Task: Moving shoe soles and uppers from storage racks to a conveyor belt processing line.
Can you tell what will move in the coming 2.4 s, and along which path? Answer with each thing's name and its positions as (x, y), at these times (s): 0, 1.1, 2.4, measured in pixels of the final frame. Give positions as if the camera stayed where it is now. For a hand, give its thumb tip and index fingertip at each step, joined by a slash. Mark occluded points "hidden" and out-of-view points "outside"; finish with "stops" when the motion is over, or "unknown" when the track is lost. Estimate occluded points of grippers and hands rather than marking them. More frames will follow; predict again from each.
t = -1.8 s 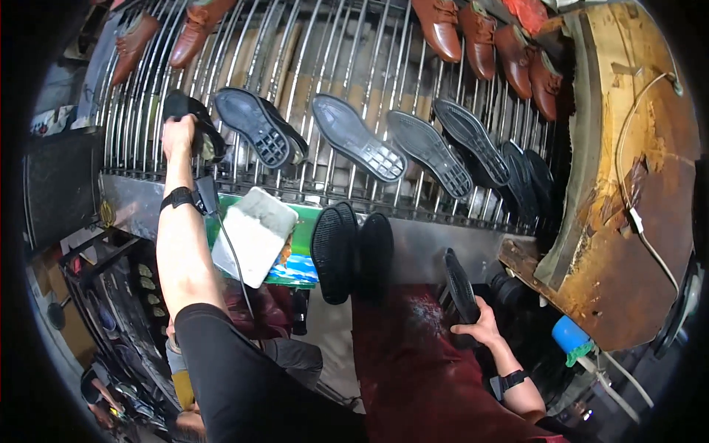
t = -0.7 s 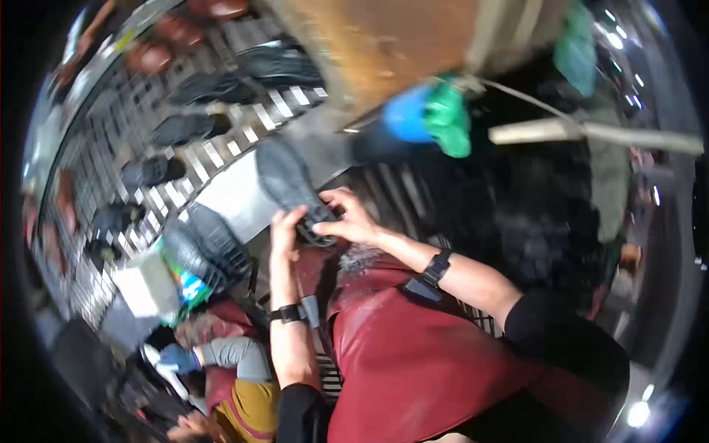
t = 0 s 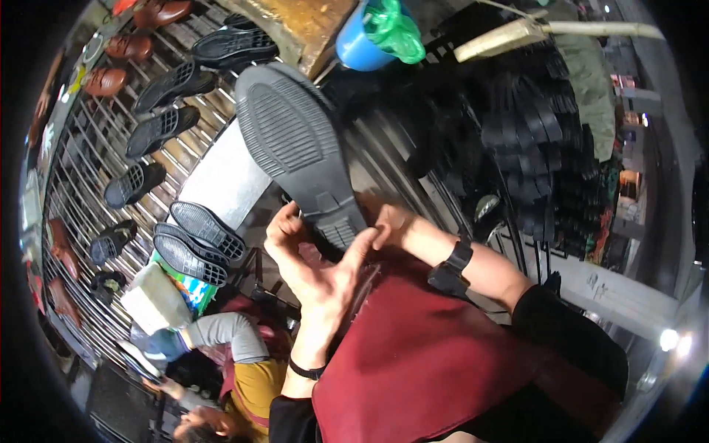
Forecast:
black rubber sole pair: (299, 153) (233, 139) (326, 133)
left hand: (366, 234)/(296, 212) (253, 140)/(233, 141) (479, 210)/(480, 200)
right hand: (349, 245)/(317, 202) (371, 205)/(374, 188) (476, 232)/(483, 228)

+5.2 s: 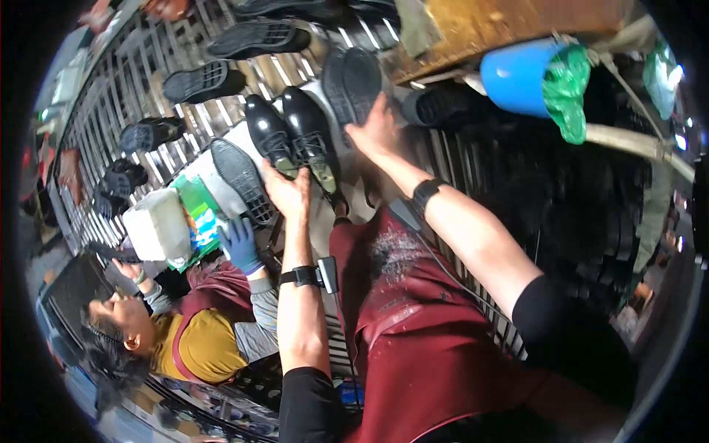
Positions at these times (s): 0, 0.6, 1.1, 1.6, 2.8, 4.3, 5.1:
black rubber sole pair: (353, 89) (396, 83) (396, 87) (394, 91) (389, 93) (366, 88) hidden
glossy black lace-up shoe upper: (271, 135) (291, 134) (291, 129) (290, 131) (292, 129) (299, 133) hidden
left hand: (305, 169)/(265, 159) (333, 179)/(292, 167) (328, 172)/(288, 160) (326, 172)/(287, 162) (326, 173)/(289, 161) (313, 184)/(300, 178) (361, 308)/(362, 300)
right hand: (350, 127)/(386, 93) (382, 115)/(412, 92) (382, 120)/(416, 96) (381, 124)/(415, 101) (379, 126)/(413, 102) (315, 145)/(333, 143) (280, 119)/(290, 116)

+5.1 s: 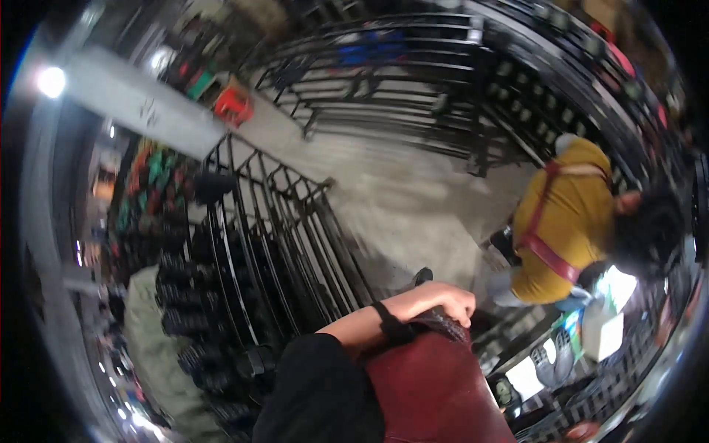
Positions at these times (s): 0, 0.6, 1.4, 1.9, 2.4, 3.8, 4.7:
stack of black lattice soles: hidden (256, 359) (256, 359) (266, 370) (259, 347) hidden (521, 373)
black lattice-heel sole: hidden hidden hidden hidden hidden (241, 230) (506, 323)
left hand: (463, 324)/(460, 319) (356, 251)/(353, 240) (293, 409)/(297, 404) (275, 382)/(264, 380) (242, 372)/(245, 365) (291, 232)/(299, 220) (497, 319)/(509, 311)
right hand: (513, 388)/(507, 386) (521, 273)/(523, 273) (264, 345)/(268, 333) (250, 358)/(251, 360) (236, 331)/(233, 335) (241, 236)/(238, 235) (518, 377)/(526, 373)

